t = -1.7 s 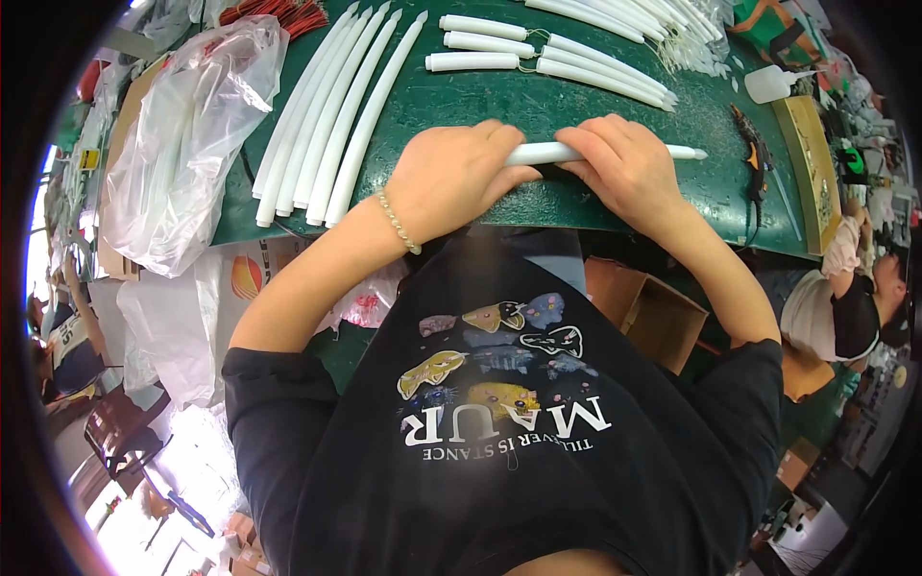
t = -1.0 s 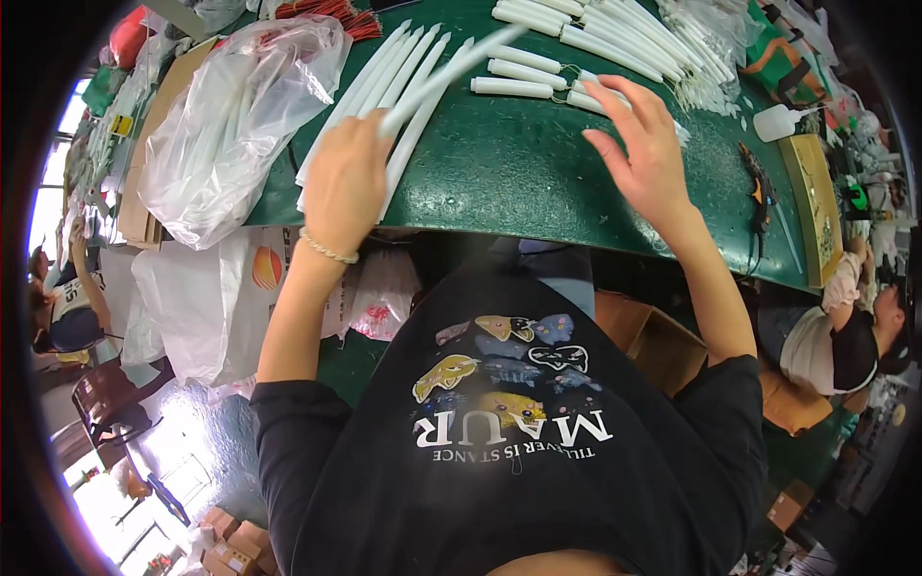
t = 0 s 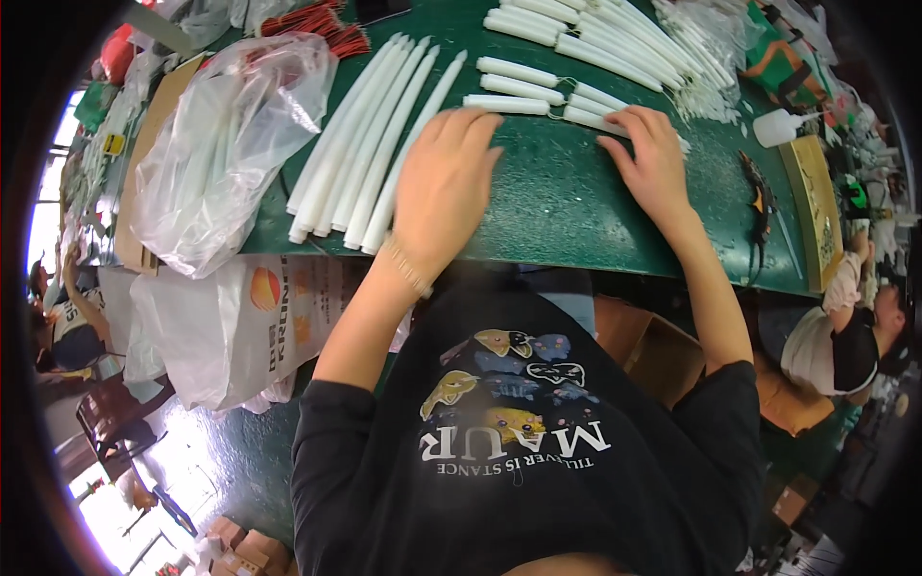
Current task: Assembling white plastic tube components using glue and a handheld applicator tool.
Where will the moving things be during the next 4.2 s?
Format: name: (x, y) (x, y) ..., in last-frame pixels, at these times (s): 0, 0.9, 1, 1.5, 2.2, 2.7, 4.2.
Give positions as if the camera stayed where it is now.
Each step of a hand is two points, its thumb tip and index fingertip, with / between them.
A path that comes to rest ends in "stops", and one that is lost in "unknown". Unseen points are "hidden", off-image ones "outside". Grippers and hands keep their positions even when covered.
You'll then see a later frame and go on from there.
white plastic taper candle: (571, 114) (580, 156) (580, 161) (578, 194) (579, 209) (578, 211) (415, 124)
left hand: (490, 149)/(491, 122) (547, 162)/(535, 155) (549, 171)/(538, 163) (552, 206)/(541, 191) (548, 213)/(538, 208) (551, 224)/(532, 208) (387, 173)/(380, 148)
right hand: (609, 139)/(614, 117) (592, 168)/(598, 148) (594, 177)/(598, 154) (594, 205)/(595, 180) (592, 224)/(584, 194) (579, 224)/(577, 199) (582, 155)/(572, 123)

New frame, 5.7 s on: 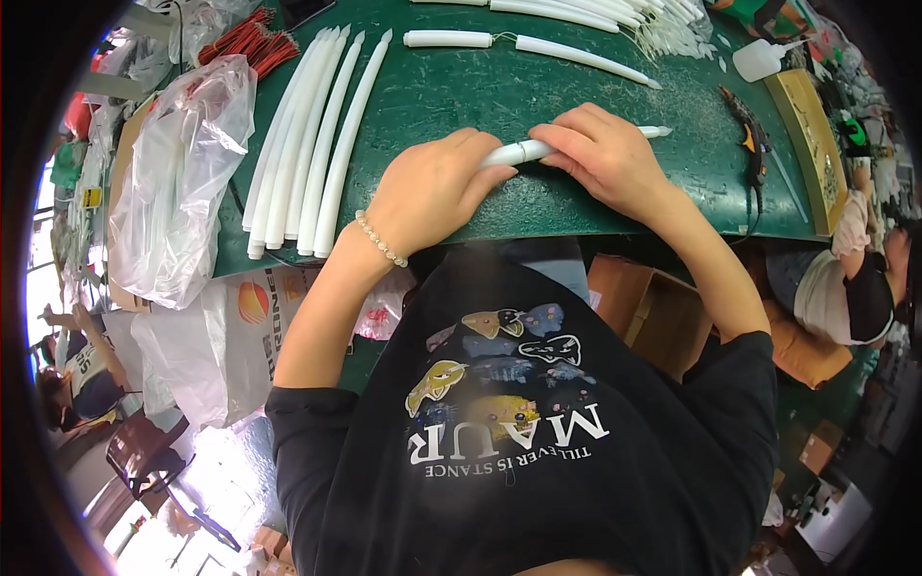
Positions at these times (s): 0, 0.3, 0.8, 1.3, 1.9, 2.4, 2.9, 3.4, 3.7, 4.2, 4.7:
white plastic taper candle: (533, 150) (537, 171) (532, 176) (525, 178) (470, 183) (287, 152) hidden hidden hidden hidden hidden
white plastic taper candle: (526, 43) (526, 43) (526, 43) (526, 43) (526, 43) (526, 43) (530, 45) (528, 57) (531, 91) (531, 115) (531, 127)
left hand: (503, 167)/(491, 156) (513, 191)/(489, 181) (513, 194)/(492, 184) (488, 198)/(474, 181) (439, 212)/(431, 188) (303, 189)/(297, 147) (393, 111)/(391, 76) (480, 67)/(476, 56) (499, 108)/(492, 105) (495, 115)/(501, 127) (503, 136)/(495, 154)
right hand: (548, 159)/(540, 131) (556, 185)/(541, 157) (555, 189)/(540, 162) (551, 182)/(535, 155) (504, 185)/(481, 161) (563, 79)/(552, 37) (544, 55)/(549, 36) (546, 66)/(551, 50) (555, 100)/(556, 78) (559, 126)/(553, 104) (556, 137)/(553, 112)

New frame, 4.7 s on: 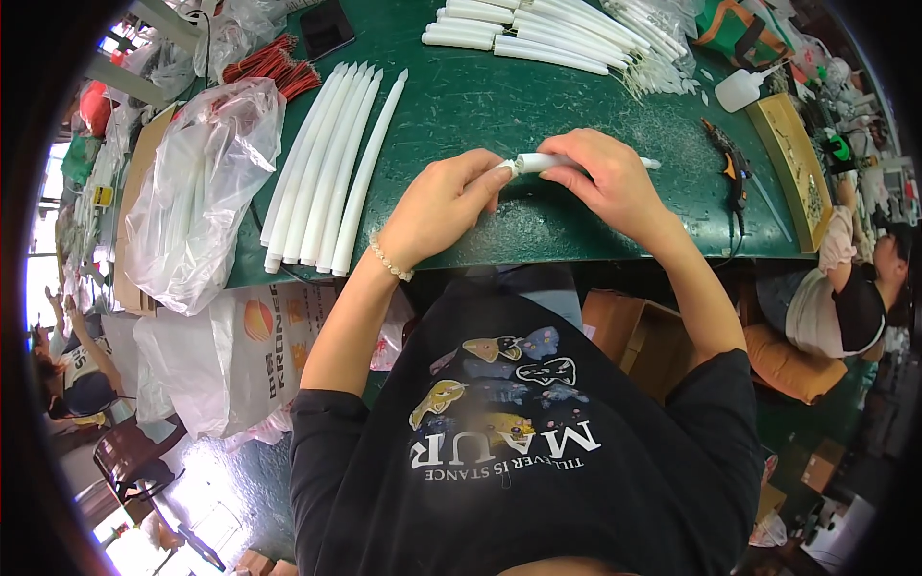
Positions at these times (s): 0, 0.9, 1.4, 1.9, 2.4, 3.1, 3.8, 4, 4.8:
white plastic taper candle: (529, 163) (529, 188) (531, 199) (525, 203) (529, 209) (319, 164) hidden hidden hidden
bunch of white taper candles: (323, 164) (323, 164) (323, 164) (323, 164) (323, 164) (327, 165) (367, 165) (376, 132) (332, 101)
left hand: (504, 170)/(496, 187) (510, 204)/(499, 194) (513, 216)/(496, 209) (511, 223)/(497, 212) (491, 234)/(483, 216) (312, 227)/(302, 194) (382, 102)/(349, 118) (388, 72)/(359, 86) (391, 74)/(332, 5)
right hand: (551, 171)/(548, 149) (550, 197)/(536, 174) (545, 206)/(544, 186) (546, 217)/(534, 195) (560, 220)/(547, 190) (385, 131)/(367, 106) (363, 128)/(366, 130) (375, 80)/(373, 77) (365, 133)/(362, 56)

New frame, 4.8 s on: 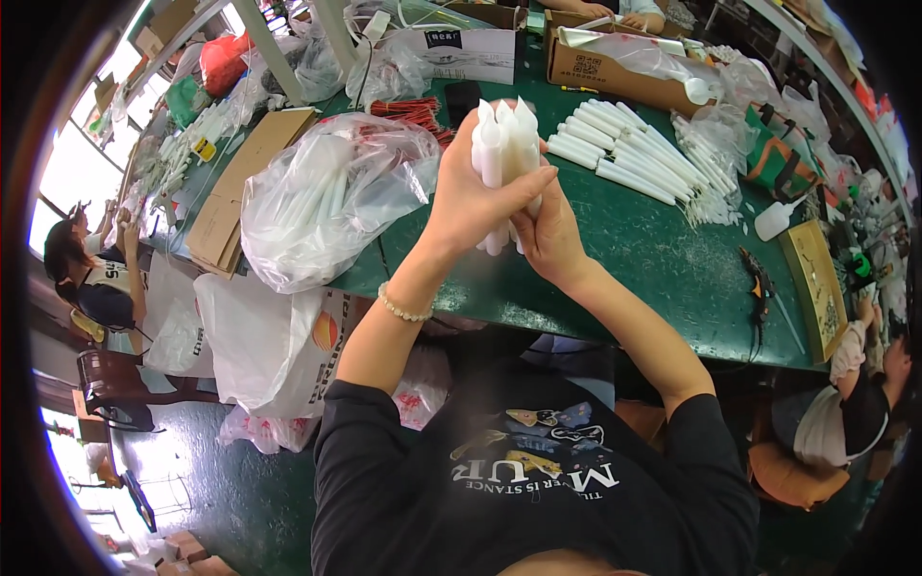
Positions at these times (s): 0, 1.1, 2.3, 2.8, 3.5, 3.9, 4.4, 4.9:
bunch of white taper candles: (504, 176) (293, 114) (333, 199) (315, 206) (341, 189) stops
white two-part wired tube: hidden hidden hidden hidden (605, 180) (599, 186) (590, 229) (589, 257)
white two-part wired tube: hidden hidden hidden hidden (607, 172) (600, 179) (592, 220) (588, 245)
left hand: (554, 175)/(520, 107) (319, 71)/(306, 67) (378, 184)/(356, 144) (331, 194)/(340, 164) (574, 174)/(576, 149) (572, 185)/(567, 161) (570, 213)/(570, 191) (577, 173)/(579, 154)
right hand: (503, 207)/(521, 151) (415, 149)/(424, 151) (421, 123)/(410, 117) (468, 180)/(463, 169) (629, 195)/(636, 180) (618, 197)/(633, 182) (617, 234)/(625, 214) (626, 191)/(628, 169)

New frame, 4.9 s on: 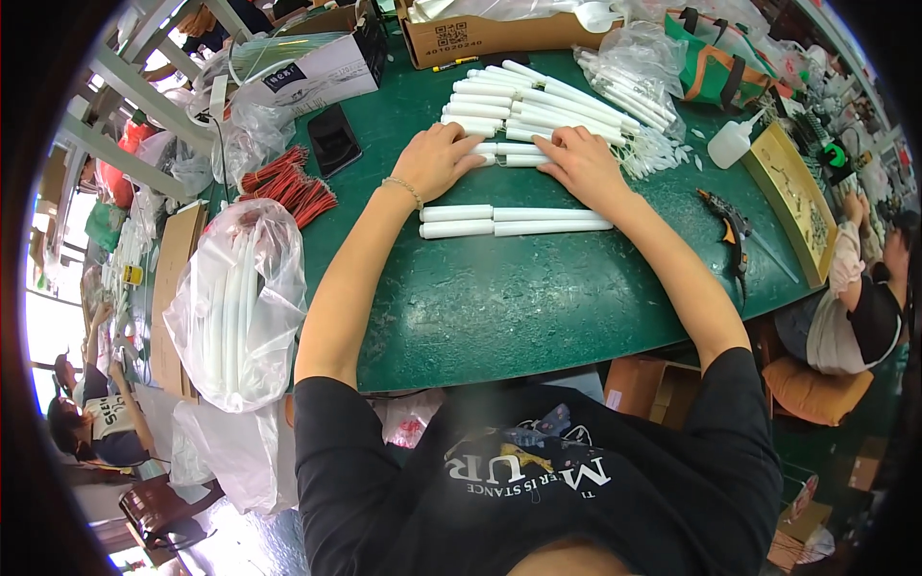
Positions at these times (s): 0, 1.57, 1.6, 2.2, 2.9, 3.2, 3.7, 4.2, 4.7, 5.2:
white two-part wired tube: (511, 228) (511, 228) (511, 228) (511, 228) (511, 228) (511, 228) (538, 307) (533, 274) stops
white two-part wired tube: (511, 215) (511, 215) (511, 215) (511, 215) (511, 215) (511, 215) (511, 215) (528, 274) stops
pair of white wired tubes: (516, 154) (528, 248) stops
pair of white wired tubes: (530, 114) (525, 132) (524, 132) (522, 141) (520, 202) stops
pair of white wired tubes: hidden (530, 114) (530, 114) (530, 114) (519, 144) (514, 175) stops
left hand: (480, 163)/(477, 140) (467, 136)/(467, 121) (465, 130)/(466, 113) (474, 129)/(470, 124) (485, 152)/(479, 134) (476, 183)/(472, 163) (514, 342)/(516, 295) (482, 304)/(487, 281) (474, 300)/(487, 280) unknown
right hand: (544, 165)/(538, 138) (562, 148)/(567, 138) (561, 143)/(566, 133) (542, 154)/(558, 139) (547, 149)/(545, 136) (540, 175)/(535, 161) (604, 201)/(600, 186) (612, 241)/(608, 225) (649, 207)/(644, 197) (632, 195)/(633, 191)

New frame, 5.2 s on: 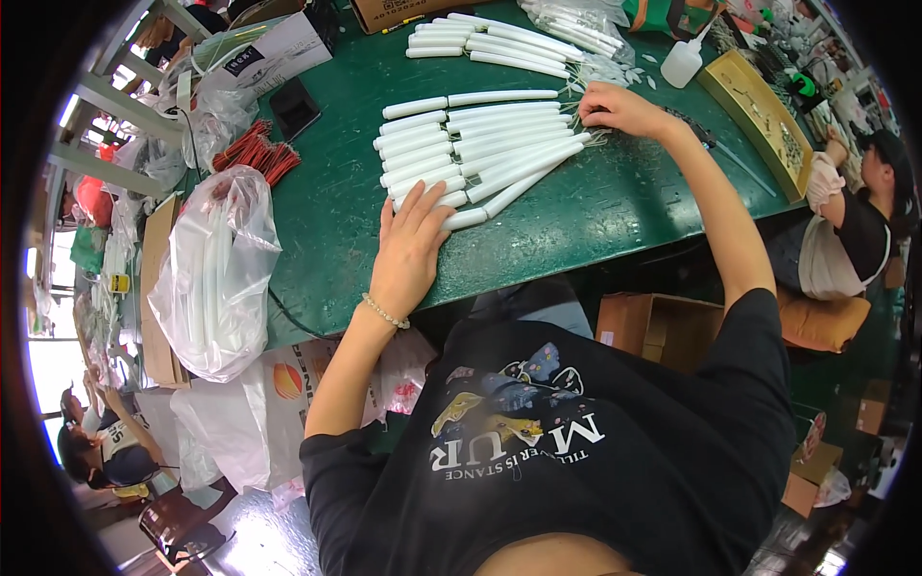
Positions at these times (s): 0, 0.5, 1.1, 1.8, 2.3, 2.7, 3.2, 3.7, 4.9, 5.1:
white two-part wired tube: (500, 202) (500, 202) (500, 202) (507, 202) (504, 213) (495, 215) (488, 216) (486, 217) (471, 226) (471, 226)
black and orange glue gun: (693, 132) (693, 132) (693, 132) (693, 132) (693, 132) (693, 132) (690, 128) (659, 141) (663, 208) (659, 206)
right hand: (588, 120)/(590, 117) (594, 123)/(592, 116) (611, 145)/(613, 140) (599, 128)/(588, 110) (623, 188)/(628, 180) (634, 175)/(640, 168) (697, 156)/(700, 162) (631, 183)/(633, 168) (657, 224)/(649, 227) (651, 224)/(643, 228)

